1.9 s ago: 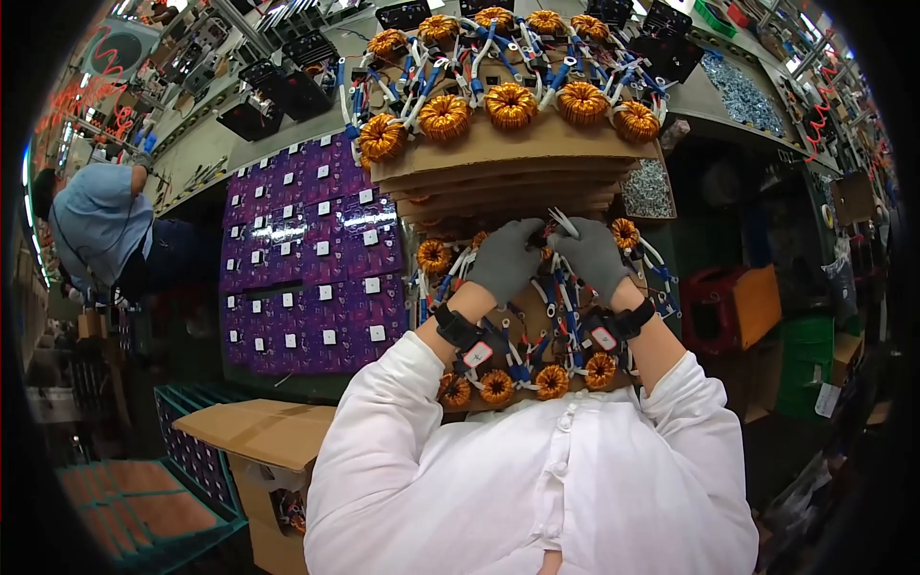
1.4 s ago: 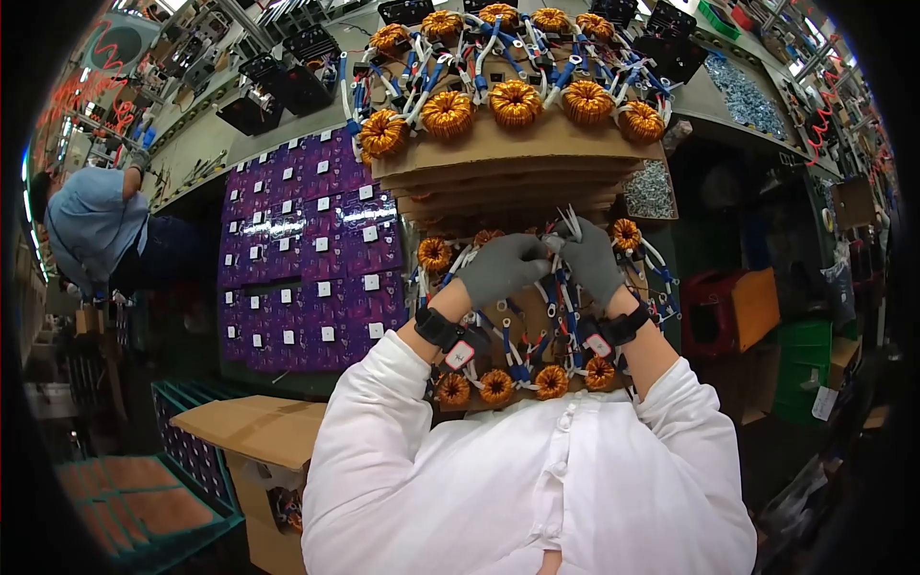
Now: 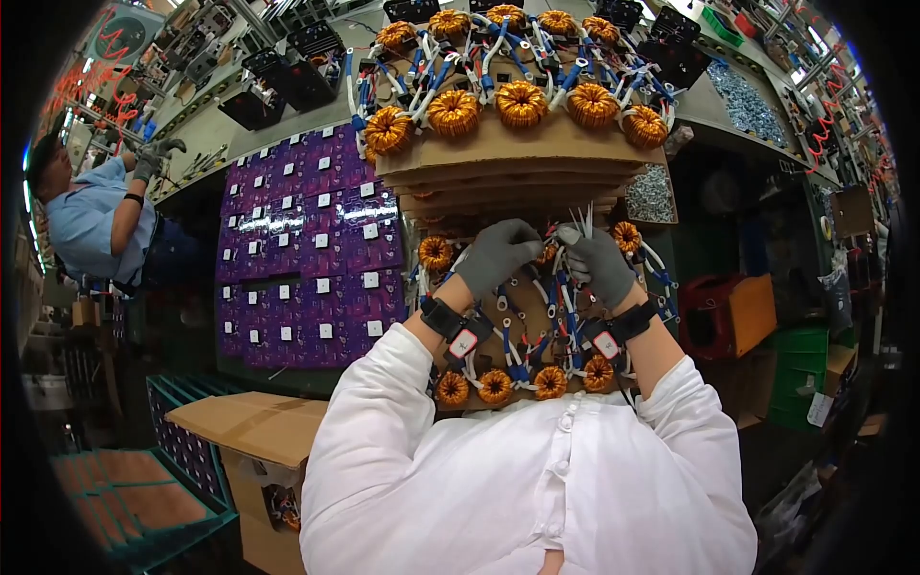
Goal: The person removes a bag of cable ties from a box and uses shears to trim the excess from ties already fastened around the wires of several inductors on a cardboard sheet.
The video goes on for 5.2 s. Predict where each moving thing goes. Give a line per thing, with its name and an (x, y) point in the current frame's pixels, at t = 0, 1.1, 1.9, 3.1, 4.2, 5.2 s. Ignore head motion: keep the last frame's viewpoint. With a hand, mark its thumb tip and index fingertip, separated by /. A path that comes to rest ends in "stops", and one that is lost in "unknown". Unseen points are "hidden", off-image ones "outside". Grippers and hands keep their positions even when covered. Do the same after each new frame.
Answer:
bunch of white cable ties: (585, 224) (578, 238) (594, 233) (596, 229) (547, 245) (501, 237)
left hand: (538, 249)/(534, 244) (541, 251)/(544, 221) (460, 258)/(467, 243) (480, 299)/(471, 292) (490, 260)/(493, 236) (492, 261)/(483, 240)
right hand: (566, 229)/(558, 233) (553, 246)/(551, 246) (572, 234)/(559, 241) (573, 227)/(561, 230) (529, 255)/(528, 258) (495, 254)/(506, 252)

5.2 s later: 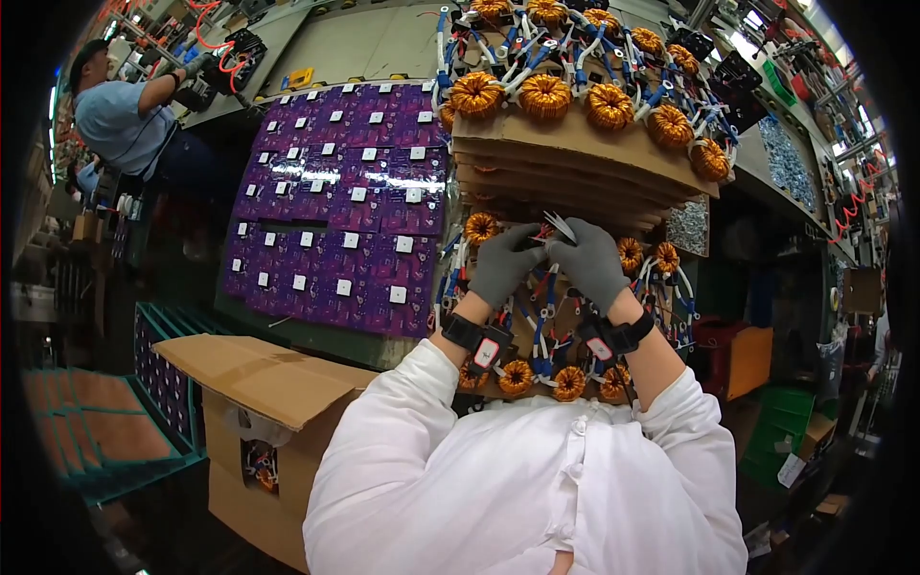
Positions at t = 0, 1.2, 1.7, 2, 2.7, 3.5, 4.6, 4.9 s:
bunch of white cable ties: (562, 229) (561, 229) (578, 222) (580, 218) (605, 223) (533, 241) (520, 225) (506, 234)
left hand: (545, 251)/(537, 228) (537, 254)/(531, 253) (532, 252)/(532, 240) (533, 248)/(531, 243) (526, 300)/(521, 270) (459, 280)/(469, 274) (483, 256)/(487, 231) (489, 250)/(482, 227)
right hand: (554, 244)/(562, 245) (542, 239)/(548, 233) (555, 230)/(550, 234) (557, 229)/(551, 231) (574, 229)/(568, 227) (525, 252)/(527, 248) (515, 238)/(509, 238) (501, 244)/(502, 233)

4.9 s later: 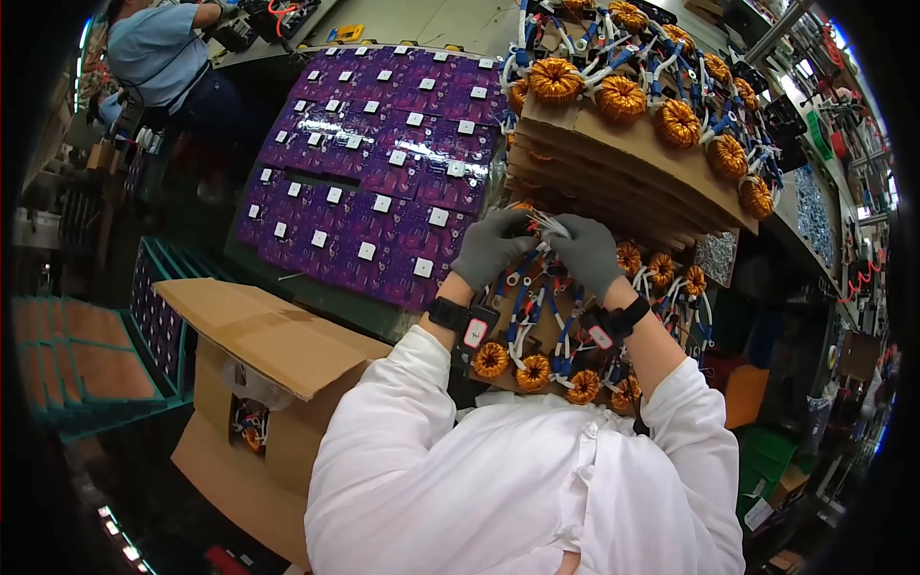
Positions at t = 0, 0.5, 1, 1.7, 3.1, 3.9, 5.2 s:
bunch of white cable ties: (553, 227) (559, 216) (562, 211) (541, 206) (554, 215) (564, 214) (667, 422)
left hand: (532, 239)/(527, 215) (531, 239)/(526, 215) (532, 237)/(526, 214) (529, 237)/(527, 213) (517, 245)/(519, 239) (533, 242)/(524, 227) (516, 214)/(513, 194)
right hand: (549, 236)/(549, 225) (551, 228)/(554, 225) (555, 227)/(553, 213) (544, 222)/(546, 201) (538, 226)/(537, 227) (544, 229)/(542, 226) (670, 419)/(657, 415)

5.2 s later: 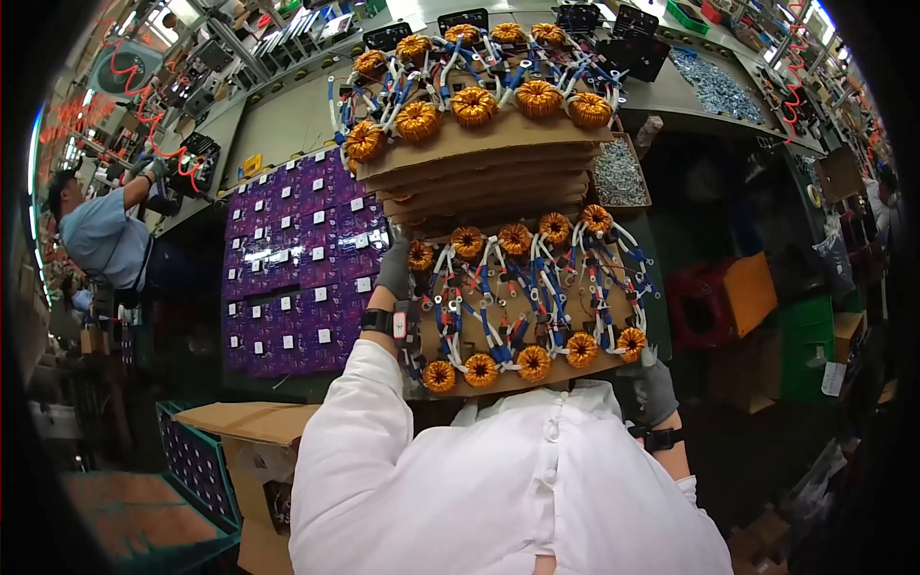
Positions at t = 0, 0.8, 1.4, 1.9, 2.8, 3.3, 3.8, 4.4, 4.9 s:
bunch of white cable ties: (648, 355) (691, 339) (667, 85) (625, 90) (666, 200) (644, 246) (672, 315) (666, 322) (676, 296)
cardboard sheet of copper inductors: (523, 300) (535, 293) (468, 63) (466, 80) (464, 80) (464, 80) (464, 80) (464, 80) hidden
left hand: (417, 253)/(410, 238) (402, 208)/(415, 209) outside/(337, 5) (348, 32)/(337, 42) (327, 128)/(311, 130) (545, 278)/(552, 267) (647, 302)/(648, 305) (628, 322)/(625, 320) (629, 315)/(606, 303)
right hand: (647, 351)/(637, 354) (679, 338)/(666, 334) (646, 82)/(631, 93) (610, 88)/(599, 106) (657, 206)/(641, 208) (649, 262)/(636, 272) (677, 325)/(665, 329) (670, 332)/(665, 347) (672, 309)/(659, 310)

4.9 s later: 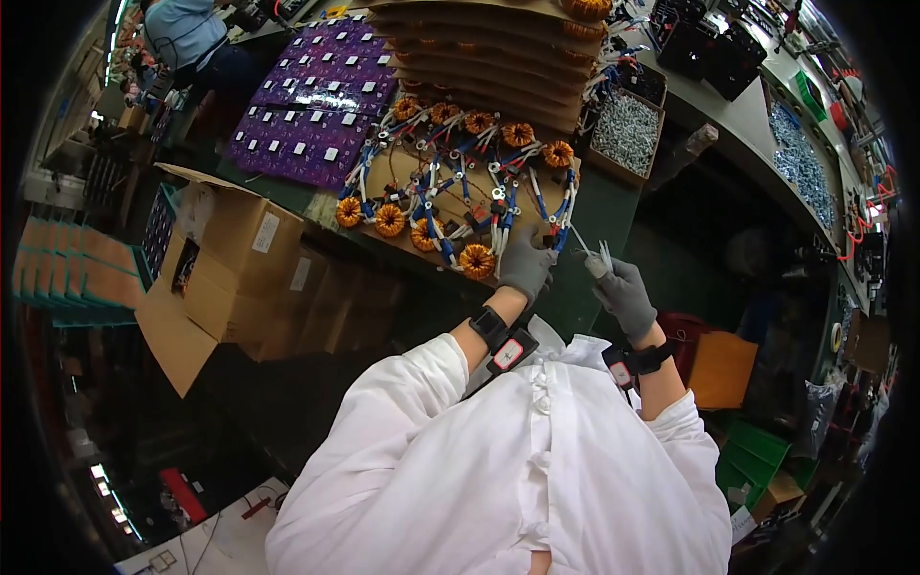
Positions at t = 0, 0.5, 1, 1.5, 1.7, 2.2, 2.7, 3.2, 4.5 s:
bunch of white cable ties: (604, 257) (613, 236) (596, 213) (574, 224) (566, 228) (574, 217) (581, 218) (585, 210) (527, 203)
left hand: (550, 255)/(537, 232) (559, 251)/(543, 239) (557, 253)/(547, 236) (557, 252)/(547, 236) (550, 254)/(538, 253) (546, 246)/(550, 247) (558, 253)/(557, 251) (559, 241)/(546, 232) (506, 231)/(493, 216)
right hand: (589, 265)/(579, 262) (590, 249)/(587, 246) (586, 237)/(582, 236) (563, 246)/(562, 240) (553, 246)/(559, 240) (561, 231)/(556, 237) (566, 230)/(572, 240) (560, 228)/(563, 230) (523, 219)/(524, 220)

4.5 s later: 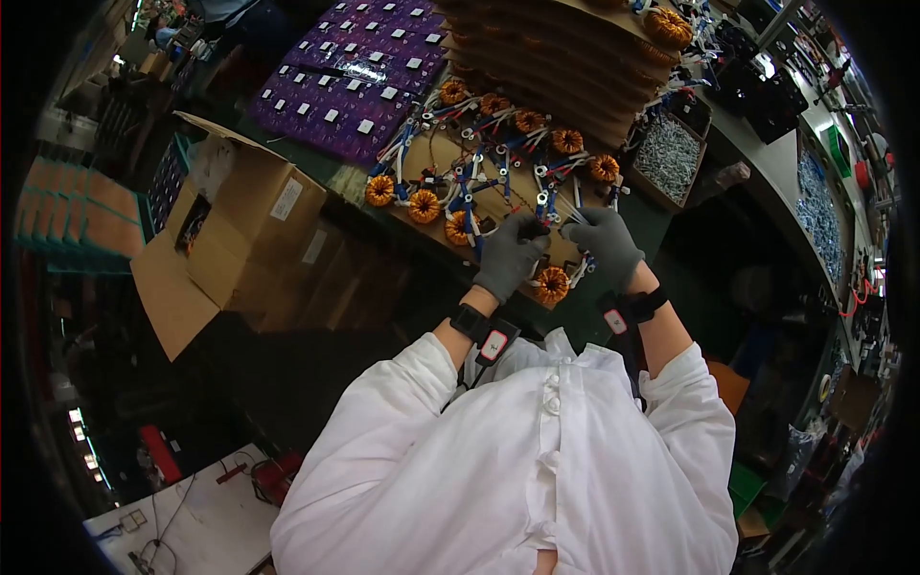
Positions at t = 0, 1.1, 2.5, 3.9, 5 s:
bunch of white cable ties: (574, 214) (555, 214) (566, 198) (521, 209) (516, 210)
left hand: (547, 239)/(535, 220) (535, 234)/(526, 228) (547, 225)/(536, 213) (502, 223)/(497, 209) (501, 220)/(497, 208)
right hand: (567, 230)/(566, 230) (545, 228)/(557, 221) (543, 216)/(543, 212) (515, 217)/(518, 223) (507, 218)/(517, 212)

